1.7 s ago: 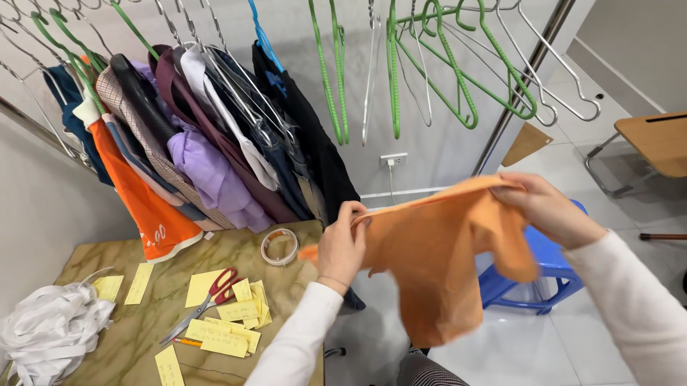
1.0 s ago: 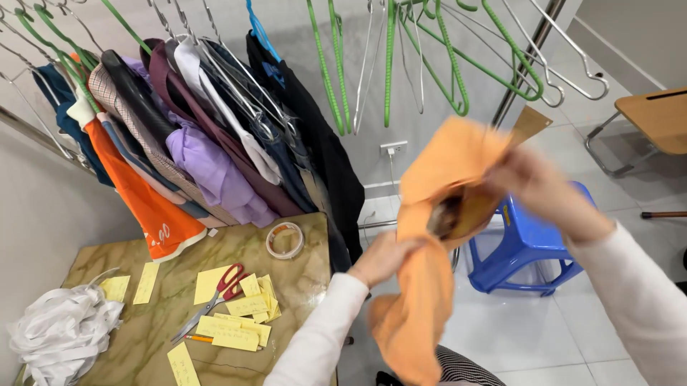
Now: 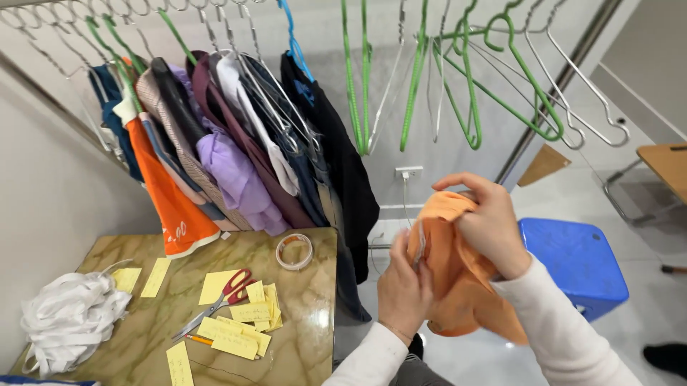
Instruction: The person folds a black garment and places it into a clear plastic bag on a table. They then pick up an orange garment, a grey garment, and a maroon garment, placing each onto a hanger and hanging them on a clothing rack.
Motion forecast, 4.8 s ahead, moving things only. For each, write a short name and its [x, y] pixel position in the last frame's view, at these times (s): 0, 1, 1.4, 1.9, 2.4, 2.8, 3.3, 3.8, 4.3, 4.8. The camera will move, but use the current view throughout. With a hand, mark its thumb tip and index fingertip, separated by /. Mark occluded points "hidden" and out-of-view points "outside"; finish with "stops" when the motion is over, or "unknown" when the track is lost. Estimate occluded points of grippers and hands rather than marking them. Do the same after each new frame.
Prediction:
orange printed shirt: [456, 268] [394, 197] [368, 187] [388, 238] [371, 253] [391, 274] outside outside outside outside
green plastic hanger: [352, 86] [352, 86] [355, 67] [470, 230] [468, 272] [485, 271] [651, 274] [583, 293] [607, 301] [667, 244]
left hand: [422, 262]/[412, 234] [393, 214]/[391, 217] [365, 200]/[362, 199] [366, 204]/[373, 196] [389, 233]/[399, 217] [438, 257]/[436, 238] [520, 259]/[482, 267] [515, 338]/[477, 354] [505, 349]/[474, 348] [489, 272]/[478, 259]
right hand: [462, 217]/[435, 194] [339, 98]/[360, 89] [361, 88]/[372, 98] [519, 263]/[499, 255] [502, 324]/[483, 320] [521, 311]/[499, 304] [627, 338]/[617, 321] [585, 339]/[580, 329] [665, 326]/[664, 319] [683, 261]/[679, 257]

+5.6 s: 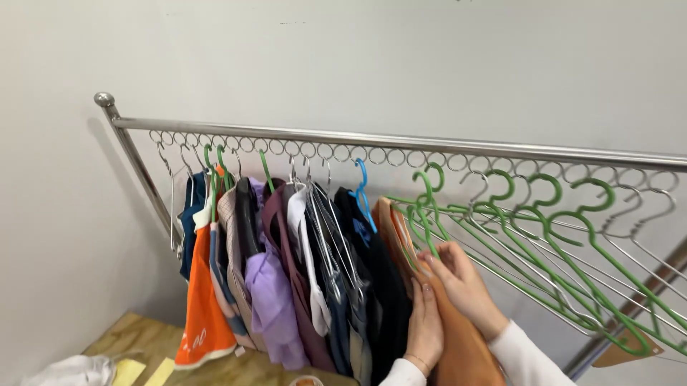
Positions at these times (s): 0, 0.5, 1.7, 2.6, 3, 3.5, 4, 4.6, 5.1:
orange printed shirt: [451, 322] [397, 266] [415, 321] stops
green plastic hanger: [421, 225] [397, 212] hidden hidden hidden [387, 206] stops
left hand: [427, 288]/[416, 278] [420, 300]/[407, 281] outside outside outside outside outside outside outside
right hand: [430, 257]/[432, 257] [401, 261]/[403, 242] outside outside outside outside outside outside outside

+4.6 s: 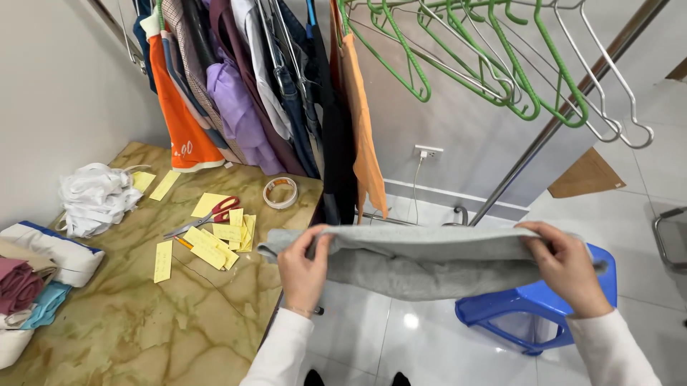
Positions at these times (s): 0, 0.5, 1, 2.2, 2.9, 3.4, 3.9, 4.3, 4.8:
grey shirt: [429, 261] [427, 262] [396, 232] [468, 339] [428, 302] [401, 249] [360, 173] [336, 133] [369, 177]
green plastic hanger: [392, 45] [392, 45] [392, 45] [392, 45] [392, 45] [392, 45] [392, 45] [388, 18] [443, 118]
left hand: [327, 235]/[329, 230] [381, 284]/[357, 239] [433, 270]/[413, 277] [458, 292]/[444, 261] [432, 248]/[410, 239] [348, 203]/[354, 202] [345, 139]/[355, 131] [359, 118]/[368, 115] [359, 126]/[367, 114]
right hand: [533, 238]/[517, 231] [466, 189]/[456, 183] [462, 149]/[461, 129] [467, 253]/[460, 247] [467, 268]/[464, 275] [427, 198]/[426, 213] [415, 105]/[431, 84] [411, 61]/[411, 71] [475, 157]/[466, 157]

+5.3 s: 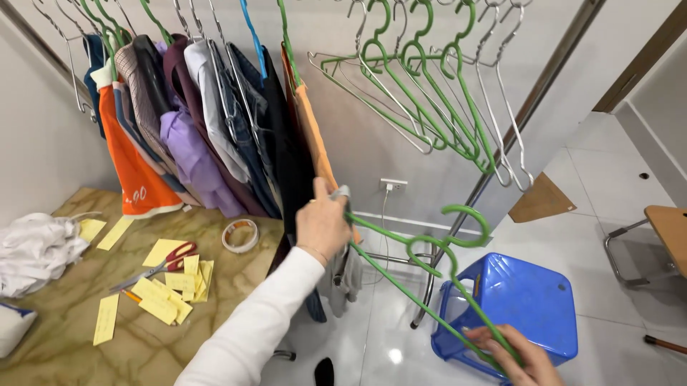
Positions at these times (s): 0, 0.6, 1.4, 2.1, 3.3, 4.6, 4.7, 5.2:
grey shirt: [343, 263] [385, 330] [356, 363] [319, 333] outside [291, 83] [290, 87] [300, 121]
green plastic hanger: [435, 279] [468, 291] [416, 291] [428, 285] [524, 283] [321, 53] [320, 57] [307, 70]
left hand: [338, 222]/[343, 207] [397, 260]/[387, 238] [323, 289]/[284, 291] [336, 281]/[290, 285] [351, 288]/[350, 273] [327, 92]/[336, 92] [327, 97]/[333, 98] [335, 172]/[339, 172]
right hand: [486, 343]/[468, 335] [518, 348]/[501, 344] [493, 344]/[496, 339] [404, 349]/[396, 321] [561, 291]/[558, 288] [330, 91]/[329, 87] [327, 95]/[327, 91] [337, 171]/[336, 169]

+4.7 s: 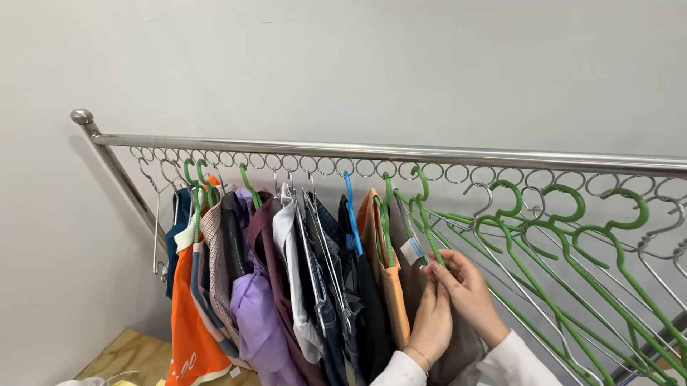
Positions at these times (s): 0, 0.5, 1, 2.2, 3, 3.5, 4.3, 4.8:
grey shirt: [445, 316] [430, 323] [457, 378] stops
green plastic hanger: [425, 223] [410, 230] stops
left hand: [442, 275]/[436, 264] [448, 367]/[443, 353] outside outside outside outside outside outside
right hand: [434, 265]/[430, 257] [444, 357]/[439, 350] outside outside outside outside outside outside

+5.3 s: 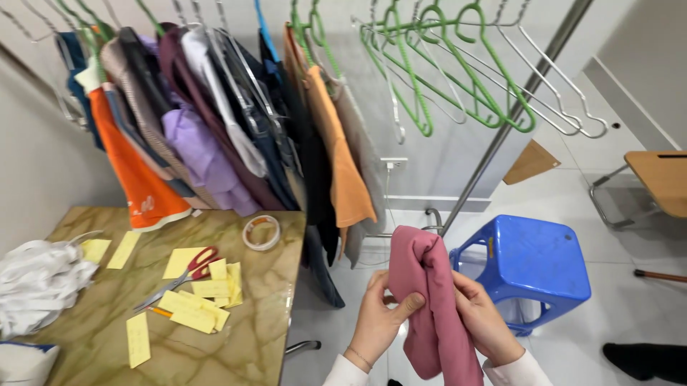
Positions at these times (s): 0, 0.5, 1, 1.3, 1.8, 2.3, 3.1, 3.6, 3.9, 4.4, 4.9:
maroon-pink garment: [432, 306] [445, 281] [436, 267] [447, 275] [483, 287] [455, 301] [449, 249] [480, 213] [448, 250] [452, 302] [449, 262]
left hand: [421, 294]/[412, 279] [427, 268]/[418, 269] [407, 269]/[393, 280] [402, 284]/[402, 284] [416, 293]/[411, 290] [425, 244]/[415, 240] [466, 305]/[432, 298] [382, 259]/[373, 257] [421, 238]/[417, 245] [437, 211]/[438, 249] [417, 189]/[440, 225]
right hand: [441, 281]/[424, 272] [464, 275]/[460, 266] [465, 278]/[464, 267] [502, 286]/[493, 276] [536, 286]/[529, 283] [498, 331]/[504, 329] [474, 197]/[464, 208] [637, 164]/[600, 161] [465, 263]/[454, 235] [457, 286]/[460, 277] [466, 291]/[473, 247]

